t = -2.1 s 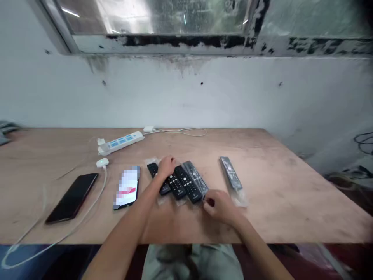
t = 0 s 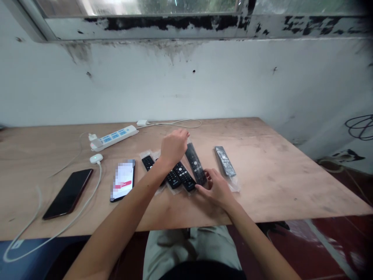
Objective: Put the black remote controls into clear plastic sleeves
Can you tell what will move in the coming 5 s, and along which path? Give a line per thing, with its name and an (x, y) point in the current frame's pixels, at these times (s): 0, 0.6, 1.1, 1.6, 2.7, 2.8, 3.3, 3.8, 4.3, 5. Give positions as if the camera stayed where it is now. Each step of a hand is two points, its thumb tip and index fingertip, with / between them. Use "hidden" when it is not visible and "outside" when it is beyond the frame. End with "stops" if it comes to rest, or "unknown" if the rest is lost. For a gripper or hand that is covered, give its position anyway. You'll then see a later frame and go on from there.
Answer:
black remote control: (225, 161) (225, 161) (225, 161) (225, 161) (223, 161) (224, 161) (201, 167) (202, 168) (202, 168) (207, 162)
black remote control: (195, 163) (198, 165) (197, 166) (216, 155) (191, 170) stops
clear plastic sleeve: (227, 168) (227, 168) (227, 168) (227, 168) (224, 165) (224, 165) (203, 170) (204, 172) (205, 171) (207, 162)
clear plastic sleeve: (195, 162) (201, 157) (184, 136) (182, 147) (182, 153) stops
left hand: (188, 135)/(188, 137) (200, 131)/(200, 132) (180, 110)/(179, 113) (152, 126)/(153, 129) (181, 152)/(182, 155) (180, 152)/(181, 155) (177, 150)/(178, 152) (191, 153)/(191, 154) (189, 151)/(189, 152) (202, 137)/(201, 139)
right hand: (199, 186)/(202, 174) (198, 183)/(202, 178) (199, 184)/(201, 176) (213, 177)/(217, 171) (224, 178)/(227, 184) (222, 179)/(223, 185) (215, 189)/(217, 194) (214, 177)/(212, 173) (214, 177)/(212, 174) (209, 184)/(212, 171)

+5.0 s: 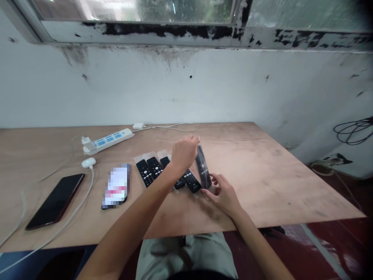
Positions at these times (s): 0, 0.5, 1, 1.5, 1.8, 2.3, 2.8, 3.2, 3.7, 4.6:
black remote control: (203, 167) (208, 173) (205, 170) (225, 163) (207, 167) (202, 173) (203, 173) (201, 172) (201, 172) (211, 162)
clear plastic sleeve: (203, 167) (211, 163) (194, 136) (193, 157) (193, 166) (187, 156) (187, 156) (187, 156) (187, 156) (191, 160)
left hand: (199, 142)/(197, 144) (216, 140)/(213, 143) (184, 106)/(184, 110) (175, 137)/(175, 140) (185, 149)/(185, 152) (184, 178)/(185, 172) (184, 178)/(184, 175) (183, 178)/(185, 176) (183, 178)/(184, 175) (201, 179)/(205, 180)
right hand: (206, 189)/(208, 176) (205, 188)/(209, 184) (207, 189)/(209, 182) (216, 182)/(221, 175) (209, 186)/(210, 179) (208, 185)/(211, 178) (209, 186)/(210, 179) (210, 186)/(213, 185) (211, 185)/(215, 185) (217, 177)/(218, 175)

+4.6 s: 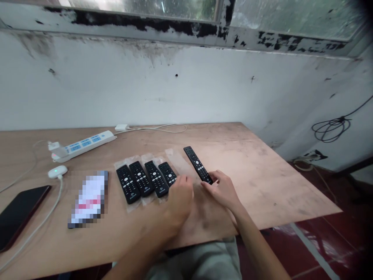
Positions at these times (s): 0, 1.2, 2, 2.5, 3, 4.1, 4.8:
black remote control: (198, 166) (198, 181) (193, 174) (187, 167) (185, 163) stops
black remote control: (169, 175) (169, 175) (169, 175) (169, 175) (169, 175) (162, 182) (169, 171)
clear plastic sleeve: (177, 164) (172, 155) (184, 164) (186, 168) stops
clear plastic sleeve: (160, 160) (160, 160) (160, 160) (160, 160) (160, 160) (160, 160) (169, 176)
left hand: (187, 185)/(191, 186) (181, 170)/(185, 169) (189, 175)/(194, 178) (193, 186)/(199, 188) (164, 182)/(166, 177) (161, 185)/(163, 179) (178, 209)/(180, 205)
right hand: (204, 182)/(205, 180) (206, 197)/(211, 198) (200, 189)/(198, 181) (198, 181)/(201, 168) (199, 187)/(190, 175) (175, 192)/(180, 189) (181, 183)/(189, 186)

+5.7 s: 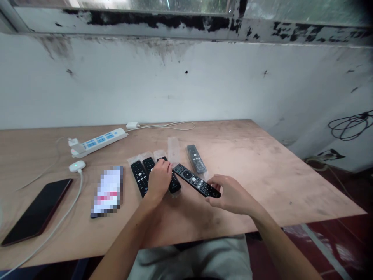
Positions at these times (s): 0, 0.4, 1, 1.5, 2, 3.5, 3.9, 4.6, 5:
black remote control: (196, 181) (197, 180) (198, 179) (194, 174) (192, 175) (184, 162) stops
black remote control: (173, 180) (173, 180) (173, 180) (173, 180) (173, 180) (165, 173) (166, 171) (183, 173) (184, 176)
clear plastic sleeve: (174, 151) (178, 152) (180, 151) (183, 157) (184, 160) (179, 167) stops
clear plastic sleeve: (160, 154) (160, 154) (160, 154) (160, 154) (160, 154) (160, 154) (160, 154) (165, 166) (162, 163)
left hand: (170, 164)/(171, 168) (174, 167)/(177, 170) (179, 170)/(183, 169) (190, 177)/(193, 179) (187, 175)/(192, 176) (156, 182)/(157, 175) (156, 182)/(157, 175) (172, 195)/(174, 194) (165, 184)/(168, 189)
right hand: (210, 199)/(211, 194) (209, 196)/(212, 193) (205, 194)/(211, 192) (199, 188)/(203, 186) (201, 188)/(200, 173) (170, 187)/(176, 183) (171, 185)/(178, 185) (188, 188)/(199, 191) (192, 192)/(203, 194)

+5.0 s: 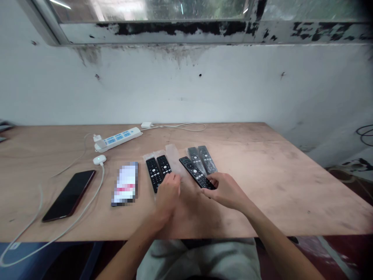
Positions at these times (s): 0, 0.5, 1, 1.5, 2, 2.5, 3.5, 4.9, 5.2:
black remote control: (196, 173) (197, 186) (197, 184) (193, 177) (191, 178) (185, 168) (178, 161) stops
black remote control: (164, 166) (164, 166) (164, 166) (164, 166) (164, 166) (164, 166) (163, 170) (179, 169) (181, 173)
clear plastic sleeve: (174, 161) (171, 154) (172, 156) (178, 162) (182, 163) (185, 169) (177, 162) stops
clear plastic sleeve: (160, 153) (160, 153) (160, 153) (160, 153) (160, 153) (160, 153) (160, 153) (166, 166) (165, 160)
left hand: (177, 180)/(180, 185) (172, 168)/(173, 172) (176, 171)/(179, 172) (189, 180)/(193, 181) (187, 182)/(191, 183) (189, 189)/(193, 190) (156, 183)/(160, 177) (167, 191)/(172, 193) (164, 179)/(166, 183)
right hand: (204, 189)/(214, 192) (210, 204)/(214, 203) (207, 200)/(214, 199) (194, 187)/(203, 191) (198, 194)/(195, 168) (194, 184)/(192, 161) (168, 184)/(172, 180) (188, 185)/(194, 186) (192, 191)/(198, 191)

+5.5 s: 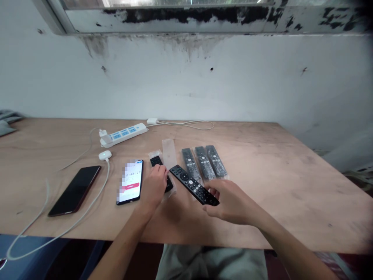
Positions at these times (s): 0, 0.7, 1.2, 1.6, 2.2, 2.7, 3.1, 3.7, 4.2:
black remote control: (194, 185) (194, 188) (187, 180) (186, 184) (182, 173) (177, 165) (176, 162) stops
black remote control: (159, 166) (159, 166) (159, 166) (159, 166) (159, 166) (159, 166) (159, 166) (155, 173) (160, 174)
clear plastic sleeve: (170, 153) (170, 156) (173, 157) (177, 162) (180, 167) (178, 166) (176, 163) stops
left hand: (167, 171)/(167, 175) (168, 176)/(174, 174) (180, 183)/(187, 182) (179, 181)/(183, 181) (182, 190)/(187, 191) (182, 189)/(188, 190) (156, 197)/(157, 201) (153, 203)/(154, 207) (166, 199)/(165, 198)
right hand: (209, 207)/(210, 202) (208, 207)/(209, 200) (193, 195)/(199, 195) (193, 202)/(191, 175) (188, 192)/(188, 170) (188, 183)/(186, 161) (180, 191)/(175, 187) (162, 185)/(167, 181) (169, 188)/(177, 188)

